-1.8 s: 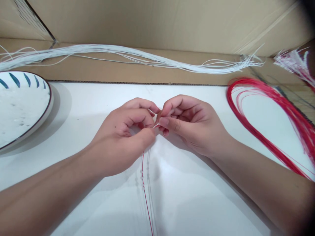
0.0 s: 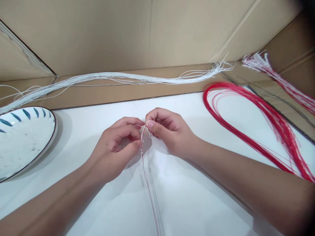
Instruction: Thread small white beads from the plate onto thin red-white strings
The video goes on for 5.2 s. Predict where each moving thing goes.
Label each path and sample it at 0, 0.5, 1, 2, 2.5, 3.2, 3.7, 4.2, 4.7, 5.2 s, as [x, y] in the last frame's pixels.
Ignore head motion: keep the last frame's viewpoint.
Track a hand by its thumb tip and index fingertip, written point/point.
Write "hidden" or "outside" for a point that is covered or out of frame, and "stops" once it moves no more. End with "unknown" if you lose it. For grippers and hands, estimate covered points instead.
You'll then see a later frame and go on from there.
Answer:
thin red and white beaded strings: [145, 172] [140, 172] [140, 175] [141, 175] [140, 178] [137, 177] [140, 176] [138, 176] [135, 177] [136, 177]
small white bead: hidden hidden hidden [147, 126] [144, 127] [145, 127] [146, 128] [144, 130] stops
left hand: [143, 137]/[141, 146] [142, 130]/[140, 142] [141, 132]/[139, 143] [144, 133]/[141, 144] [143, 133]/[141, 141] [144, 136]/[140, 147] [145, 135]/[142, 145] [145, 135]/[140, 147] [142, 134]/[138, 147] [141, 134]/[138, 146]
right hand: [141, 128]/[149, 129] [158, 114]/[156, 115] [156, 124]/[158, 124] [146, 129]/[149, 127] [145, 128]/[145, 127] [145, 129]/[147, 124] [146, 129]/[148, 125] [145, 130]/[146, 126] [144, 132]/[144, 130] [143, 134]/[143, 130]

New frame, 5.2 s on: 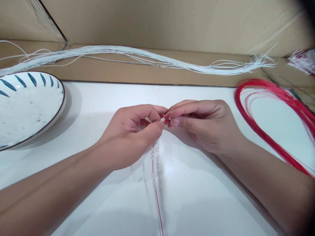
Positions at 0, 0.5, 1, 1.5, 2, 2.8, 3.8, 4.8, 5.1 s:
small white bead: [169, 119] [173, 118] [178, 114] [178, 115] [174, 117] [171, 119] [168, 122] [168, 121] [166, 126]
left hand: [163, 122]/[158, 136] [164, 123]/[159, 137] [168, 126]/[165, 137] [169, 127]/[167, 135] [167, 127]/[163, 140] [166, 126]/[162, 138] [169, 126]/[162, 139] [166, 127]/[164, 138] [167, 128]/[166, 139]
right hand: [167, 123]/[171, 117] [171, 118]/[173, 116] [178, 116]/[180, 110] [178, 116]/[180, 111] [173, 119]/[178, 113] [168, 121]/[171, 118] [168, 123]/[169, 121] [170, 123]/[171, 118] [168, 125]/[170, 114]

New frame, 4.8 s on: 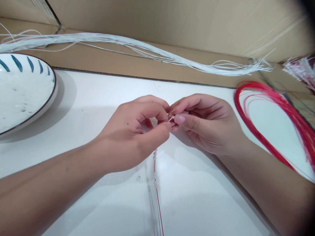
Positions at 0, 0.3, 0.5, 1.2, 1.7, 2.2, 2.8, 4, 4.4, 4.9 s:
thin red and white beaded strings: [155, 173] [156, 173] [161, 174] [167, 174] [172, 181] [169, 226] [159, 173] [155, 170] [150, 172] [152, 172]
small white bead: hidden hidden hidden hidden hidden hidden [188, 108] [178, 108] [175, 111] [172, 112]
left hand: [169, 123]/[166, 136] [170, 125]/[168, 136] [176, 123]/[171, 133] [180, 122]/[170, 132] [175, 129]/[170, 135] [172, 115]/[165, 123] [169, 116]/[163, 128] [165, 124]/[164, 135] [165, 122]/[161, 136] [163, 122]/[160, 136]
right hand: [174, 119]/[176, 114] [171, 122]/[175, 109] [174, 120]/[175, 101] [175, 114]/[180, 96] [180, 110]/[188, 98] [138, 187]/[145, 185] [188, 107]/[188, 115] [179, 102]/[176, 110] [177, 104]/[174, 112] [174, 107]/[171, 112]

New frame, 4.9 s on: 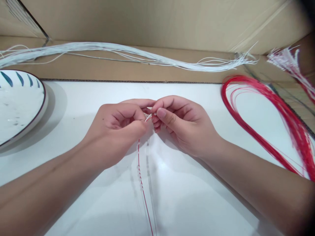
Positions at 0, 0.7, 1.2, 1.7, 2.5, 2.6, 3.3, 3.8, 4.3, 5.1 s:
thin red and white beaded strings: [139, 170] [142, 171] [141, 172] [141, 170] [140, 170] [140, 170] [148, 171] [155, 171] [153, 172] [147, 169]
small white bead: [155, 113] [154, 115] [153, 115] [154, 115] [154, 116] [152, 121] [154, 117] hidden hidden hidden
left hand: [149, 123]/[146, 136] [149, 126]/[148, 138] [150, 126]/[147, 137] [150, 126]/[150, 138] [148, 126]/[147, 139] [150, 127]/[146, 141] [154, 125]/[152, 140] [157, 121]/[157, 137] [155, 118]/[153, 129] [151, 116]/[147, 130]
right hand: [155, 108]/[154, 113] [154, 110]/[153, 112] [153, 117]/[154, 114] [154, 115]/[153, 113] [153, 116]/[155, 116] [151, 121]/[155, 121] [156, 110]/[161, 118] [158, 111]/[160, 120] [163, 98]/[162, 105] [161, 102]/[160, 105]

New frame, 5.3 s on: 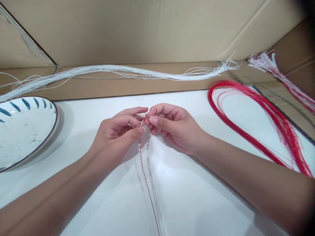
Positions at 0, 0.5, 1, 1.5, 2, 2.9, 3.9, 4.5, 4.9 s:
thin red and white beaded strings: [144, 170] [141, 170] [141, 172] [141, 172] [141, 173] [143, 174] [146, 173] [150, 172] [144, 174]
small white bead: [149, 119] [148, 121] [148, 122] [148, 122] [147, 123] [146, 125] [146, 128] hidden hidden
left hand: [146, 127]/[143, 139] [147, 132]/[143, 143] [146, 134]/[144, 142] [145, 133]/[142, 143] [146, 132]/[142, 142] [146, 133]/[144, 142] [151, 131]/[147, 140] [152, 132]/[151, 134] [148, 129]/[144, 139]
right hand: [149, 117]/[151, 118] [147, 118]/[148, 120] [147, 120]/[149, 121] [147, 120]/[148, 122] [147, 123]/[148, 122] [146, 127]/[149, 122] [147, 127]/[147, 113] [147, 122]/[151, 109] [165, 110]/[162, 110]

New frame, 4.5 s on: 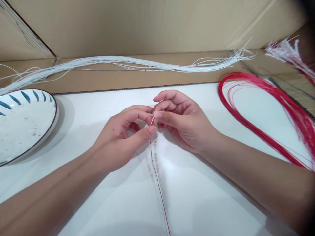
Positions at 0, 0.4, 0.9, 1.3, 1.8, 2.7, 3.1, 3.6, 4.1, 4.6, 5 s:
thin red and white beaded strings: [155, 170] [147, 171] [147, 164] [150, 174] [152, 186] [151, 187] [152, 189] [150, 188] [151, 189] [150, 190] [153, 190]
small white bead: hidden hidden hidden [159, 104] [154, 109] [153, 114] [153, 114] [151, 117] stops
left hand: [156, 127]/[155, 130] [151, 124]/[148, 134] [149, 125]/[147, 135] [150, 124]/[148, 134] [149, 124]/[149, 132] [151, 124]/[148, 131] [150, 124]/[149, 131] [152, 125]/[150, 133] stops
right hand: [152, 116]/[156, 102] [170, 104]/[167, 105] [164, 110]/[163, 112] [158, 103]/[161, 105] [154, 107]/[153, 105] [153, 112]/[152, 108] [152, 112]/[152, 109] [151, 115]/[153, 108] [151, 118]/[150, 107] [150, 117]/[151, 107] [151, 117]/[151, 102]

